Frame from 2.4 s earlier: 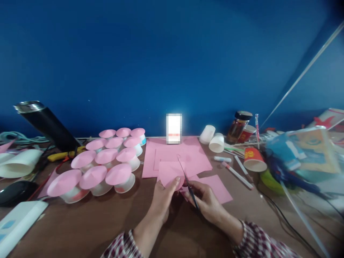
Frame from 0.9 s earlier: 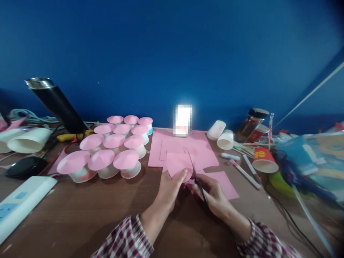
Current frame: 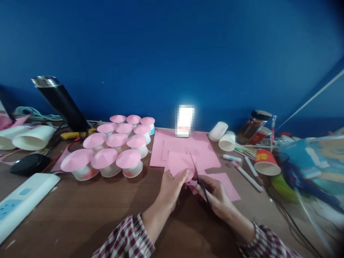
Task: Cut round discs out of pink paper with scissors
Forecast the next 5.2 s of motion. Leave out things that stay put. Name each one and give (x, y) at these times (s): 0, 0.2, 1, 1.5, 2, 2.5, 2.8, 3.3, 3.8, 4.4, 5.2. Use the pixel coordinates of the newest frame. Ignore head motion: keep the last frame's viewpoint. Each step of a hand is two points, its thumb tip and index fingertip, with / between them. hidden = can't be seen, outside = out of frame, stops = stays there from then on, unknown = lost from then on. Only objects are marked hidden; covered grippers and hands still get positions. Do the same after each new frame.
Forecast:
left hand: (190, 169)/(189, 174) (190, 169)/(188, 174) (188, 168)/(189, 171) (188, 168)/(189, 170) (188, 168)/(188, 170) (188, 168)/(188, 169) (187, 168)/(188, 168) (186, 167)/(188, 168) (187, 168)/(189, 170) (187, 168)/(189, 169) (186, 166)/(187, 167)

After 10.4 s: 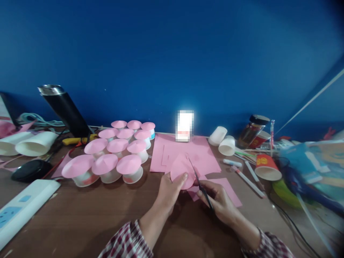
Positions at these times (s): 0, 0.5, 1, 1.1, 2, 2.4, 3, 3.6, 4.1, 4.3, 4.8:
right hand: (197, 191)/(193, 186) (197, 190)/(193, 186) (196, 191)/(192, 187) (195, 191)/(193, 191) (197, 190)/(192, 186) (196, 190)/(192, 186) (196, 191)/(192, 186) (197, 191)/(197, 192) (197, 191)/(196, 191) (197, 191)/(196, 191) (197, 190)/(193, 186)

